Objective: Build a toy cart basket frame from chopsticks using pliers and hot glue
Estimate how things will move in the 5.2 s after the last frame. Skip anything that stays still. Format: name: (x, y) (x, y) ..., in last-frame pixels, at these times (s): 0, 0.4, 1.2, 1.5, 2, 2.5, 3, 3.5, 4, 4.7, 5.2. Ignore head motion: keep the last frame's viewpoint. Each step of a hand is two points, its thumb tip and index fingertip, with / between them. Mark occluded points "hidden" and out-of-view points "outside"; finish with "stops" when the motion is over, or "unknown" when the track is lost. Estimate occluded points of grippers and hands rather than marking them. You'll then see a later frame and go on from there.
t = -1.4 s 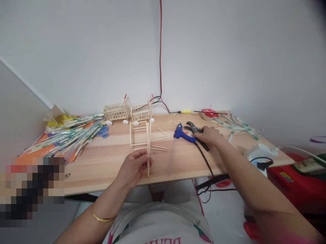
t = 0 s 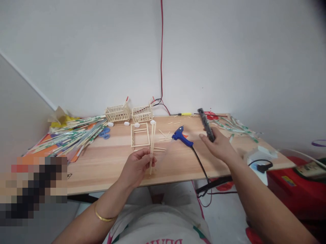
black cutting pliers: (206, 125) (176, 156) (168, 156) (172, 152) (175, 147) (172, 147) (173, 150) (173, 148) (172, 145) (176, 145) (173, 145)
bunch of wooden chopsticks: (152, 148) (161, 146) (160, 147) (165, 144) (169, 139) (166, 141) (166, 144) (166, 143) (165, 139) (170, 136) (167, 137)
left hand: (155, 155)/(153, 157) (163, 157)/(162, 160) (160, 155)/(160, 152) (163, 150)/(164, 151) (168, 145)/(166, 152) (168, 145)/(166, 150) (167, 148)/(166, 152) (168, 148)/(166, 152) (167, 144)/(166, 149) (170, 139)/(171, 145) (168, 141)/(169, 145)
right hand: (201, 136)/(204, 132) (182, 170)/(178, 152) (174, 166)/(176, 154) (176, 161)/(180, 157) (178, 156)/(184, 154) (175, 156)/(182, 157) (174, 159)/(181, 163) (174, 159)/(182, 162) (175, 154)/(182, 152) stops

